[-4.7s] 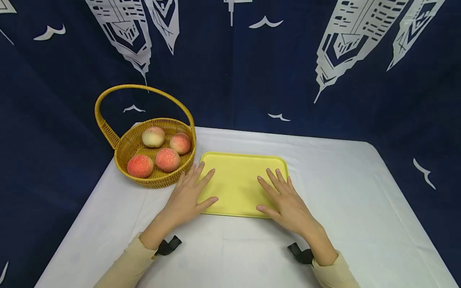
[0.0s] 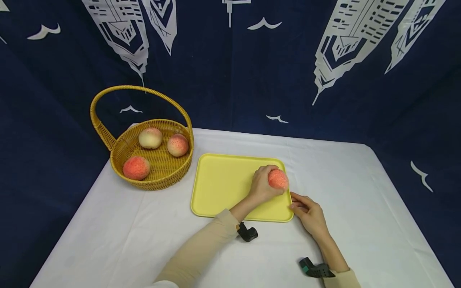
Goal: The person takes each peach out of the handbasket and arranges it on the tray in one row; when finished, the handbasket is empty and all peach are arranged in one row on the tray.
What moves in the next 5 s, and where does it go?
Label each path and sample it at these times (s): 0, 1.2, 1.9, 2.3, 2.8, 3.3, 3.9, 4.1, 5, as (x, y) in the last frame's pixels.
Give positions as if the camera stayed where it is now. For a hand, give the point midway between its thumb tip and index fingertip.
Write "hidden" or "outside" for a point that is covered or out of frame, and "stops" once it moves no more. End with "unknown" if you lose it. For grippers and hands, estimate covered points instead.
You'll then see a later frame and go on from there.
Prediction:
pink and cream peach: (178, 146) (178, 146) (178, 146) (178, 146) (178, 145) (178, 145) (175, 145) (184, 153) (252, 178)
left hand: (285, 179) (246, 164) (180, 132) (181, 134) (183, 138) (184, 140) (181, 141) (190, 151) (260, 176)

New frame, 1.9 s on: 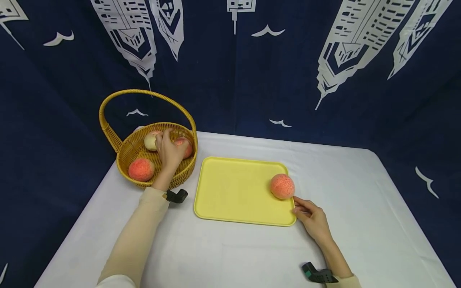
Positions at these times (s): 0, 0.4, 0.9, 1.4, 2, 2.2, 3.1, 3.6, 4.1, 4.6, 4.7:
pink and cream peach: (183, 148) (183, 148) (182, 148) (182, 147) (180, 147) (188, 155) (255, 181) (258, 182) stops
left hand: (185, 135) (186, 137) (187, 141) (188, 143) (185, 144) (194, 153) (262, 179) (265, 181) (267, 181) (255, 175) (246, 172)

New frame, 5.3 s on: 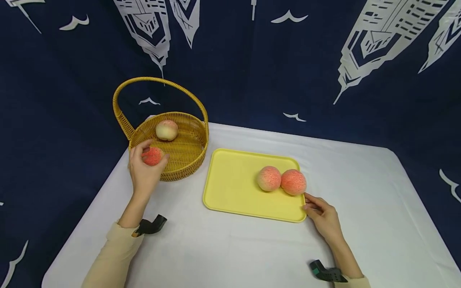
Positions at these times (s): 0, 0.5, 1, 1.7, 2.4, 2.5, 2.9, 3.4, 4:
red-blushed peach: (153, 158) (152, 158) (153, 159) (155, 157) (155, 149) (156, 147) (187, 148) (224, 167) (239, 176)
left hand: (167, 149) (157, 149) (162, 151) (163, 153) (162, 147) (164, 145) (194, 147) (233, 165) (249, 176)

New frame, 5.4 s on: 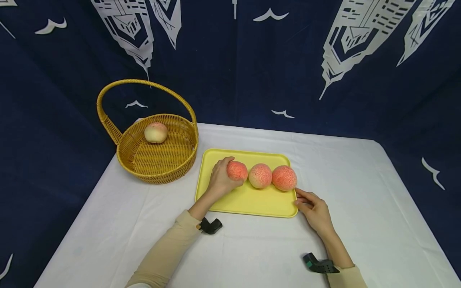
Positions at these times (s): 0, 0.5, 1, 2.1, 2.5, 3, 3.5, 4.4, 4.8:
pale peach with pink blush: (156, 133) (156, 133) (156, 133) (156, 133) (156, 133) (156, 133) (157, 133) (154, 123) (156, 125)
left hand: (243, 170) (244, 171) (244, 171) (216, 153) (166, 113) (160, 114) (161, 125) stops

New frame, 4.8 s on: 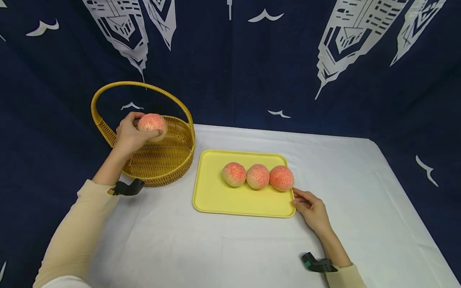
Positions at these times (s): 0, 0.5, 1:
pale peach with pink blush: (152, 127) (189, 161) (208, 174)
left hand: (157, 123) (192, 160) (211, 173)

